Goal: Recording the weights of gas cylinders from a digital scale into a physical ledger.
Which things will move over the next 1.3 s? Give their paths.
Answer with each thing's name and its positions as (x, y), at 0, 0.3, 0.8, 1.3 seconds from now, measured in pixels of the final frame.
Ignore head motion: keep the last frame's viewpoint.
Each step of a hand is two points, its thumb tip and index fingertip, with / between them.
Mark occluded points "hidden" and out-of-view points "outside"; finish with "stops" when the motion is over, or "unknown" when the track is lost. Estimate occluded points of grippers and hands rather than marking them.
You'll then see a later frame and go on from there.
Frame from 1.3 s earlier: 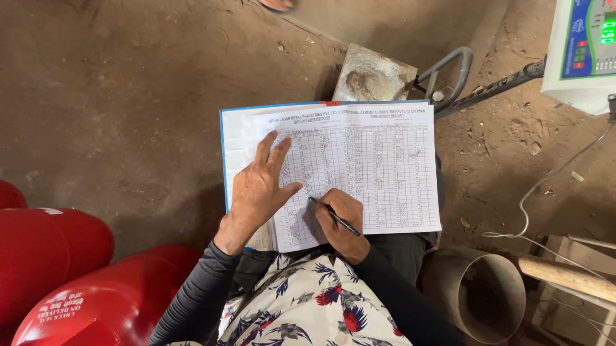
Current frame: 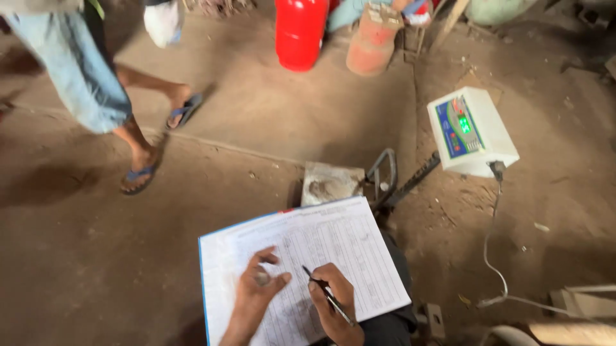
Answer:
black pen: (328, 296) (306, 275) (332, 250) (335, 256)
left hand: (289, 277)/(277, 253) (311, 259)/(321, 253) (332, 248)/(333, 255) (342, 260)/(339, 259)
right hand: (311, 283)/(314, 284) (314, 275)/(317, 261) (346, 230)/(344, 229) (343, 232)/(342, 233)

